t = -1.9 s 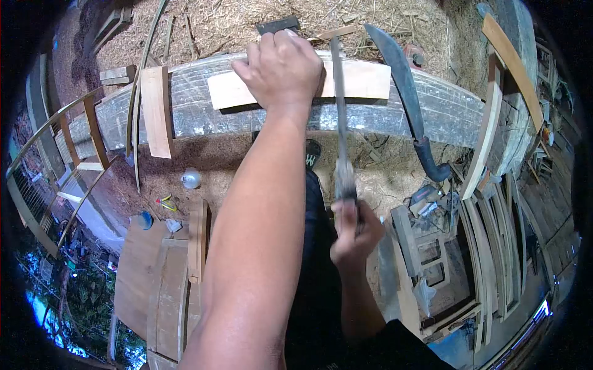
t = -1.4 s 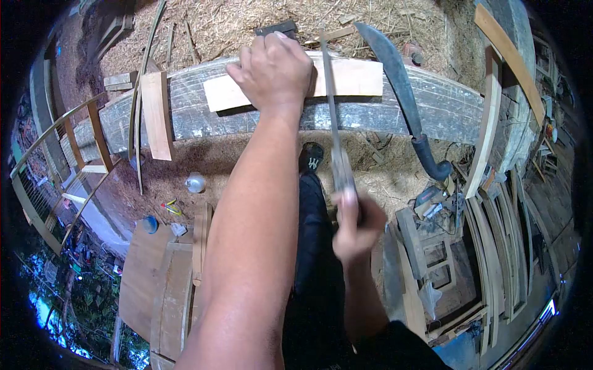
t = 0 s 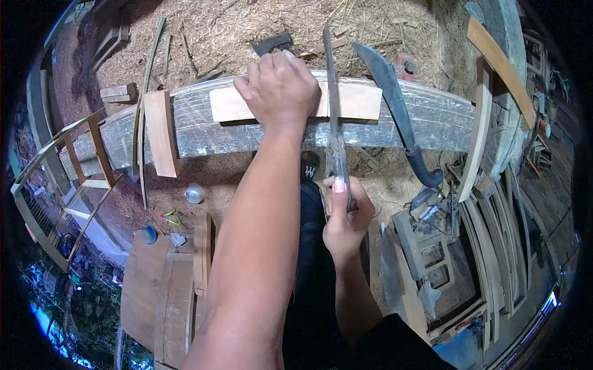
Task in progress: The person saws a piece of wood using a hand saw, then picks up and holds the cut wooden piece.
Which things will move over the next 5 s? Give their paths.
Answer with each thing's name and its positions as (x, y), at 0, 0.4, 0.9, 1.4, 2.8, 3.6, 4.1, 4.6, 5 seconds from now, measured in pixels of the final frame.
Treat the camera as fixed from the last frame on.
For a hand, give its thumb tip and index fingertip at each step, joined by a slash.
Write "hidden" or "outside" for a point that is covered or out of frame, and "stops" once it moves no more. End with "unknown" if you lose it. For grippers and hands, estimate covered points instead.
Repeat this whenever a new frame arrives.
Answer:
hand saw: (335, 125) (333, 132) (335, 134) (335, 173) (337, 140) (341, 161) (337, 140) (335, 116) (338, 125)
right hand: (337, 183)/(327, 187) (334, 183)/(329, 191) (337, 190)/(330, 195) (341, 219)/(332, 225) (345, 198)/(338, 204) (351, 213)/(341, 210) (356, 194)/(346, 204) (347, 167)/(341, 183) (351, 180)/(344, 186)

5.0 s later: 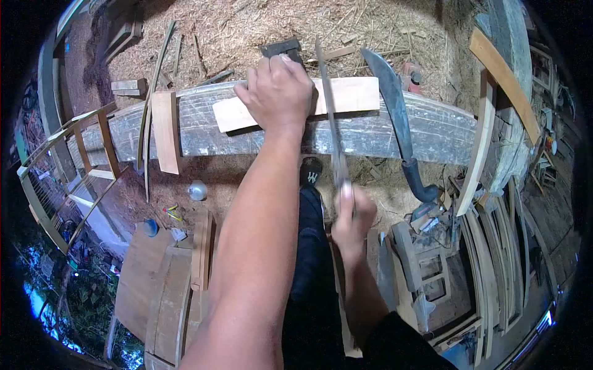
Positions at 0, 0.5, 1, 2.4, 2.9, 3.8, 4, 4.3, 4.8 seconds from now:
hand saw: (335, 134) (337, 166) (330, 115) outside outside outside outside outside (402, 26)
pale wooden board: (296, 101) (296, 101) (297, 100) (295, 99) (296, 95) (294, 98) (293, 98) (296, 103) (277, 127)
left hand: (285, 60)/(281, 70) (283, 58)/(280, 69) (285, 62)/(281, 71) (290, 59)/(286, 69) (291, 59)/(288, 70) (294, 66)/(289, 74) (300, 74)/(286, 80) (297, 124)/(290, 84) (268, 140)/(270, 110)
right hand: (343, 188)/(337, 194) (351, 211)/(341, 222) (343, 179)/(339, 191) (344, 36)/(358, 42) (346, 36)/(360, 42) (351, 34)/(365, 39) (353, 35)/(367, 38) (370, 34)/(379, 38) (389, 99)/(396, 85)

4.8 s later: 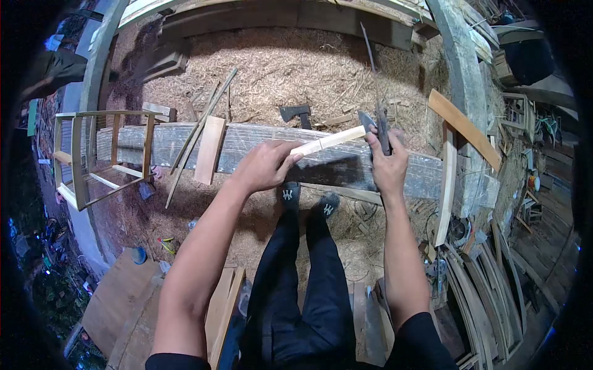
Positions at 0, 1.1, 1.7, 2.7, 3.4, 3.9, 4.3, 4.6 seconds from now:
hand saw: (377, 95) (376, 97) (379, 94) (343, 148) (333, 162) (326, 159) stops
pale wooden board: (304, 151) (304, 155) (308, 146) (302, 147) (299, 143) stops
left hand: (298, 157)/(300, 140) (316, 150)/(286, 154) (301, 153)/(302, 142) (297, 163)/(309, 141) (302, 157)/(301, 128) (304, 120)/(296, 120) (303, 117)/(297, 131) (299, 118)/(295, 133)
right hand: (369, 136)/(374, 130) (375, 131)/(366, 142) (372, 140)/(369, 133) (346, 193)/(342, 190) (337, 204)/(334, 204) (333, 201)/(328, 204) (332, 200)/(323, 206) (343, 196)/(331, 210)

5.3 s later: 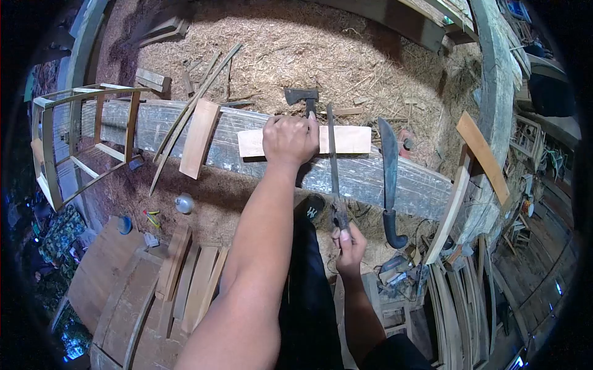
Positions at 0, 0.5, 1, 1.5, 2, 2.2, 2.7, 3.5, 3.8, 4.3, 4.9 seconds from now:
hand saw: (335, 178) (334, 175) (334, 177) (332, 167) (333, 176) (333, 182) (334, 156) (333, 175) (331, 147) (334, 188) (331, 143)
left hand: (313, 117)/(302, 133) (315, 118)/(305, 129) (312, 108)/(305, 119) stops
right hand: (341, 231)/(335, 236) (341, 222)/(340, 237) (340, 228)/(336, 240) (338, 219)/(333, 235) (341, 226)/(331, 241) (342, 228)/(333, 244) (354, 201)/(335, 217) (350, 227)/(336, 227) (353, 198)/(335, 203) (353, 242)/(336, 251) (352, 195)/(334, 200)

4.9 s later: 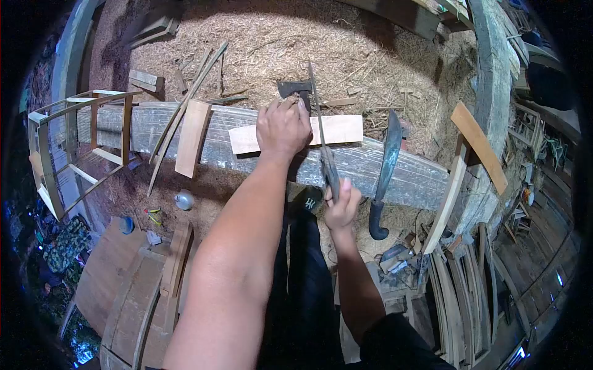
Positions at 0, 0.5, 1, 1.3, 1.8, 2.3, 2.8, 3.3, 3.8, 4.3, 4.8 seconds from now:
hand saw: (322, 137) (326, 172) (324, 182) (327, 187) (324, 162) (323, 136) (327, 173) (324, 180) (323, 133) (328, 137) (327, 141)
right hand: (344, 189)/(327, 193) (343, 222)/(330, 237) (329, 228)/(329, 239) (330, 235)/(331, 249) (332, 206)/(332, 223) (334, 181)/(329, 204) (332, 231)/(328, 248) (333, 225)/(329, 244) (331, 175)/(327, 195) (342, 164)/(339, 192) (327, 187)/(318, 198)

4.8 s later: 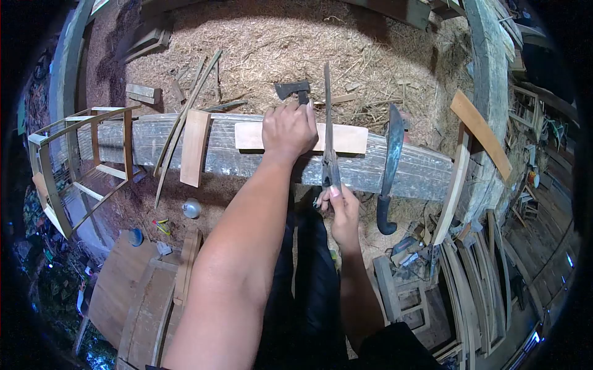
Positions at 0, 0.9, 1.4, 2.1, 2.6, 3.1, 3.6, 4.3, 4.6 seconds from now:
hand saw: (329, 141) (325, 144) (330, 165) (328, 159) (329, 160) (332, 175) (332, 162) (333, 159) (329, 156)
left hand: (310, 107)/(301, 115) (301, 98)/(296, 116) stops
right hand: (332, 186)/(324, 198) (331, 192)/(325, 203) (341, 210)/(337, 226) (336, 200)/(337, 218) (328, 207)/(329, 220) (336, 224)/(335, 236) (339, 208)/(337, 224) (337, 205)/(337, 219) (331, 198)/(334, 220)

